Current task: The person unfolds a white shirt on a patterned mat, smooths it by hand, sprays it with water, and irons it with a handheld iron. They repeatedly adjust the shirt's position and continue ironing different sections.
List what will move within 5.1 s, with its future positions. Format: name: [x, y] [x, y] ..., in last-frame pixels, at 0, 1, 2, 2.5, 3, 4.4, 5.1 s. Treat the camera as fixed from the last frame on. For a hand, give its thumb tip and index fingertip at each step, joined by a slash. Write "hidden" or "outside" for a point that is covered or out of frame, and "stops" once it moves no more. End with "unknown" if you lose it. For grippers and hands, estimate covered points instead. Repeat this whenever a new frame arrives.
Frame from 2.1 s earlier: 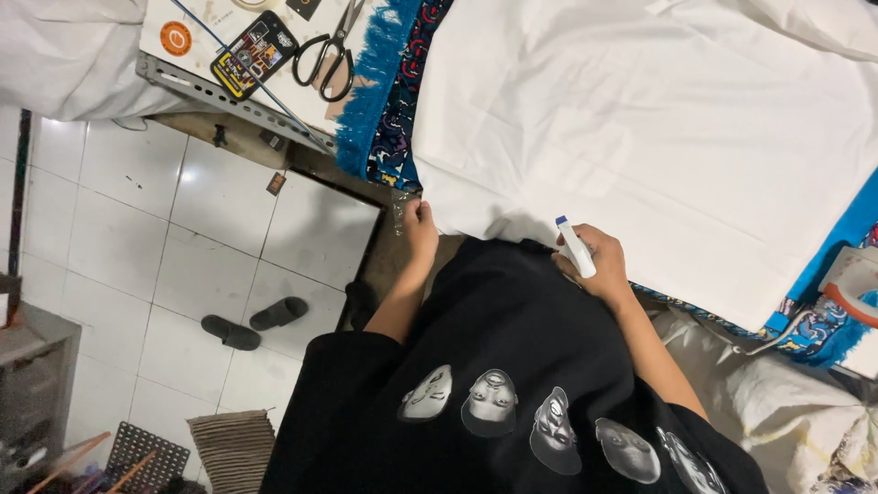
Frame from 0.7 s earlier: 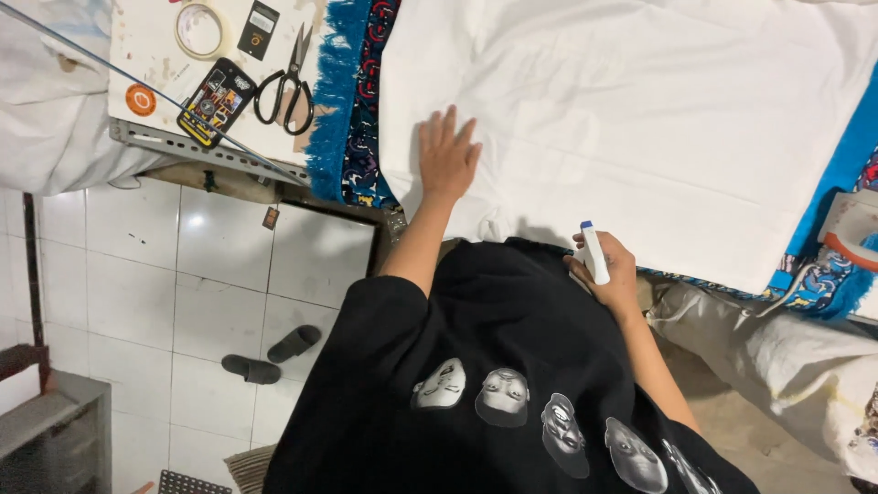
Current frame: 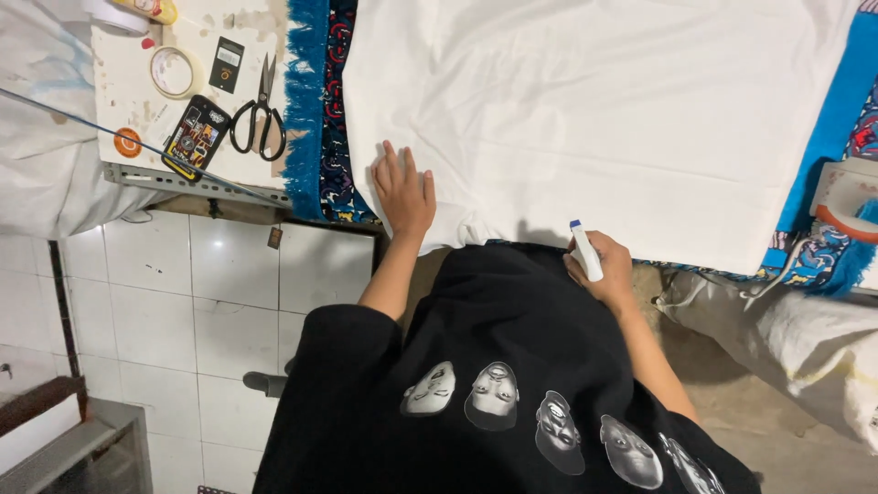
white spray bottle with blue nozzle: [584, 257] [788, 330] outside stops
white iron with orange handle: [848, 203] [848, 203] [848, 203] [877, 199] [703, 205] [705, 176] [674, 181]
left hand: [428, 170]/[409, 148] [520, 290]/[504, 286] [525, 308]/[515, 316] [503, 268]/[493, 266] [555, 242]/[551, 213] [500, 233]/[492, 208] [541, 254]/[534, 222]
right hand: [565, 257]/[572, 245] [807, 313]/[834, 300] outside [873, 219]/outside [731, 207]/[734, 218] [719, 176]/[722, 180] [705, 205]/[712, 182]

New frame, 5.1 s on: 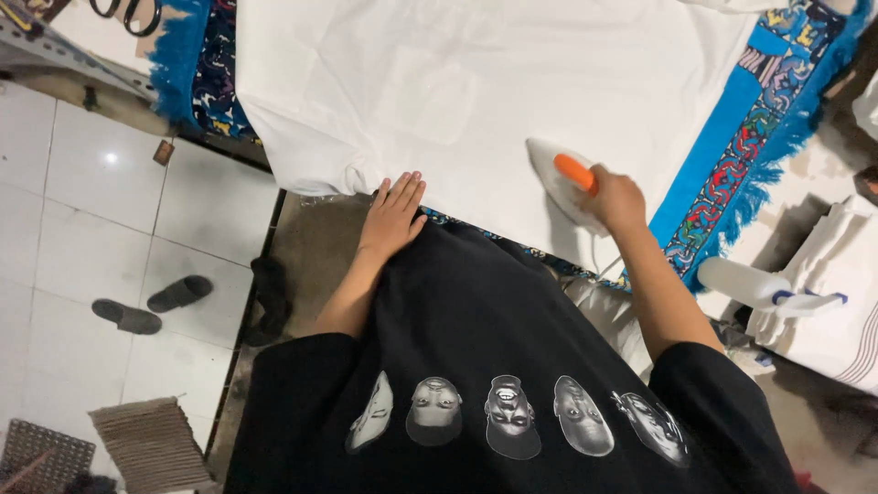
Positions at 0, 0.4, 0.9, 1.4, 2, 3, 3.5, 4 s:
white iron with orange handle: [571, 182] [579, 148] [588, 198] [622, 191] [536, 149] [434, 59] [375, 81] [322, 102]
left hand: [427, 215]/[426, 181] [414, 214]/[422, 182] [411, 215]/[422, 181] [408, 220]/[421, 182] [411, 233]/[418, 186] [414, 211]/[424, 193] [306, 136]/[259, 102] [251, 106]/[222, 95]
right hand: [581, 201]/[592, 182] [585, 157]/[590, 137] [595, 212]/[607, 194] [628, 204]/[633, 183] [552, 161]/[558, 141] [442, 63]/[450, 58] [398, 95]/[403, 71] [352, 110]/[354, 95]

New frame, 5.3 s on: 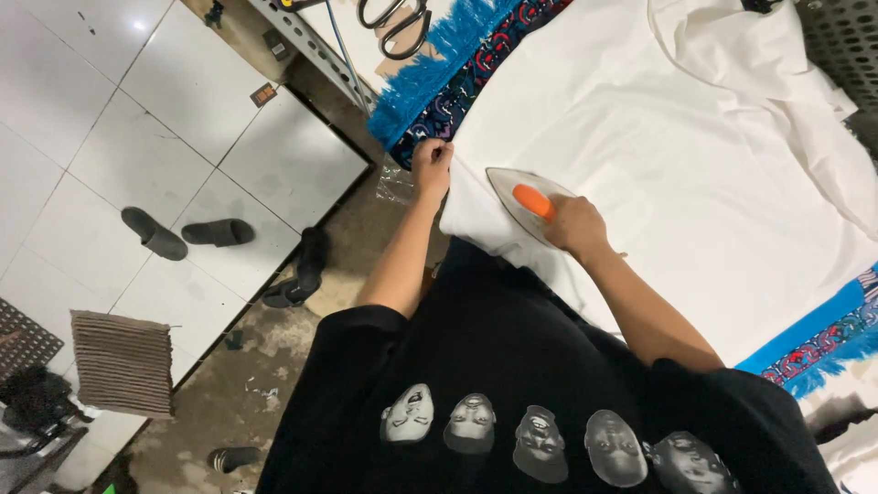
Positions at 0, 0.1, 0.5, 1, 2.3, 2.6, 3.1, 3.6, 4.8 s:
white shirt: [658, 172] [660, 172] [659, 170] [674, 183] [671, 195] [673, 196] [678, 176] [675, 170] [669, 196]
white iron with orange handle: [531, 203] [520, 179] [519, 149] [623, 151] [616, 232] [630, 221] [605, 159] [505, 153] [608, 234]
right hand: [547, 226]/[547, 209] [542, 197]/[544, 179] [531, 158]/[539, 151] [621, 157]/[637, 150] [624, 248]/[632, 241] [630, 235]/[637, 228] [601, 173]/[612, 160] [524, 176]/[528, 155] [614, 253]/[626, 246]

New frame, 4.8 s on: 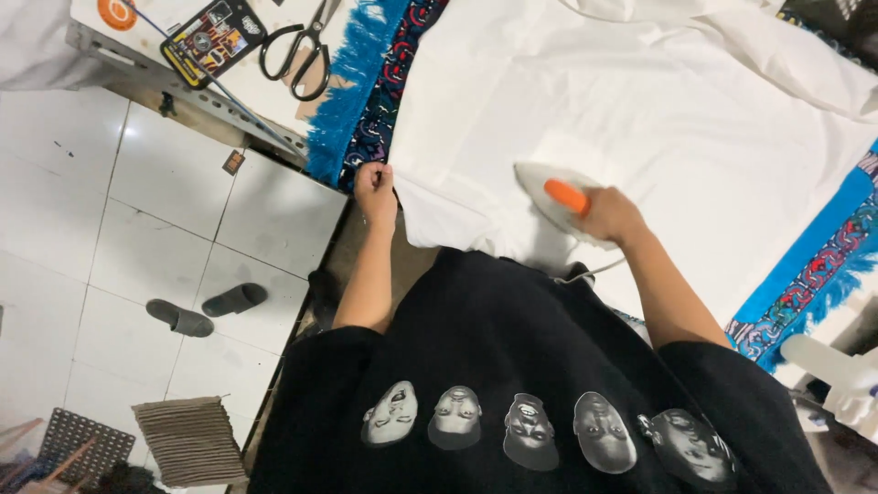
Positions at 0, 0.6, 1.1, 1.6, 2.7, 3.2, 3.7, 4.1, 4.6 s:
white shirt: [617, 144] [614, 163] [632, 168] stops
white iron with orange handle: [562, 202] [660, 195] [595, 230] [758, 284] [725, 313] [579, 244] [583, 181] [575, 179] [532, 192]
left hand: [387, 166]/[383, 169] [386, 168]/[384, 170] [523, 204]/[505, 164] [542, 220]/[527, 181] [546, 227]/[536, 191] [512, 197]/[500, 157] [499, 196]/[485, 154] [494, 199]/[479, 157] [448, 202]/[425, 168]
right hand: [572, 219]/[586, 208] [656, 211]/[667, 195] [601, 258]/[612, 247] [760, 286]/[768, 287] [726, 312]/[724, 319] [582, 255]/[584, 240] [577, 188]/[595, 183] [571, 184]/[593, 184] [522, 200]/[534, 185]

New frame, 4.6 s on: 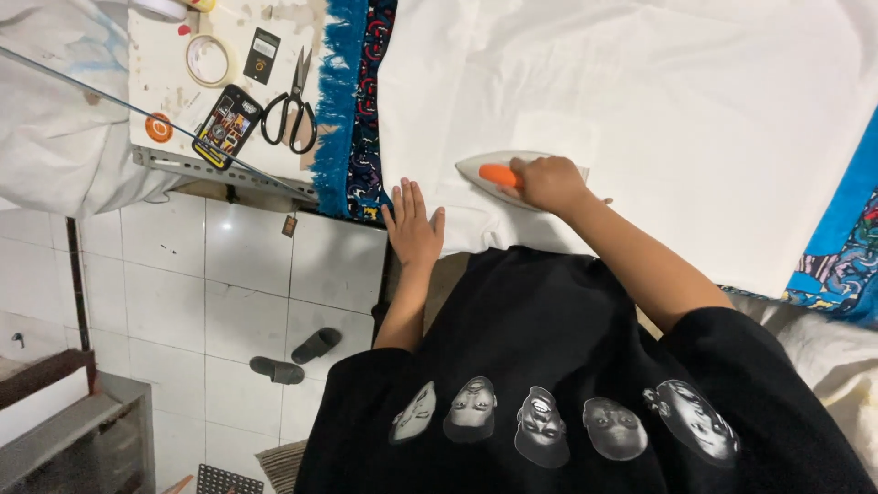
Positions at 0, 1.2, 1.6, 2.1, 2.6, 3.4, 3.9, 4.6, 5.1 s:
white shirt: [617, 123] [611, 138] [620, 143] [657, 137] [657, 137] [657, 137] [652, 143] [686, 153] [687, 98]
white iron with orange handle: [513, 178] [498, 167] [775, 208] [767, 280] outside outside stops
left hand: [442, 209]/[414, 184] [417, 223]/[414, 221] [412, 227]/[402, 224] [618, 263]/[625, 224] [584, 252]/[623, 230] [490, 269]/[508, 270] [450, 255]/[464, 251] [434, 238]/[443, 211] [473, 143]/[435, 139]
right hand: [507, 188]/[518, 172] [492, 175]/[516, 169] [797, 182]/[796, 208] [774, 273]/[784, 297] outside [869, 289]/outside [759, 279]/[754, 285] [796, 278]/[831, 263] [848, 218]/[826, 218]

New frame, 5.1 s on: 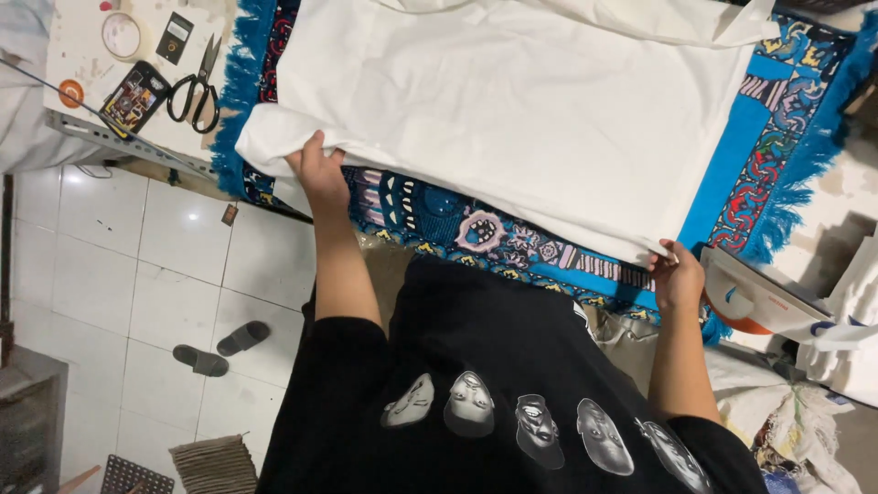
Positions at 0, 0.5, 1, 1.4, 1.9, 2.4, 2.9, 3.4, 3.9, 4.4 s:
white shirt: [508, 110] [521, 62] [507, 55] [506, 80] [508, 90] [479, 143] [484, 156] [479, 166] [482, 177] [480, 170]
left hand: [317, 127]/[290, 122] [371, 3]/outside [377, 51]/[381, 38] [298, 96]/[292, 103] [295, 80]/[298, 85] [262, 156]/[258, 147] [276, 181]/[267, 175] [260, 184]/[261, 184] [273, 192]/[265, 182] [268, 190]/[260, 177]
right hand: [674, 241]/[660, 240] [705, 158]/[688, 163] [671, 159]/[705, 150] [657, 230]/[659, 247] [666, 210]/[673, 225] [636, 275]/[652, 271] [641, 281]/[664, 281] [658, 278]/[664, 283] [642, 293]/[662, 281] [608, 260]/[647, 250]

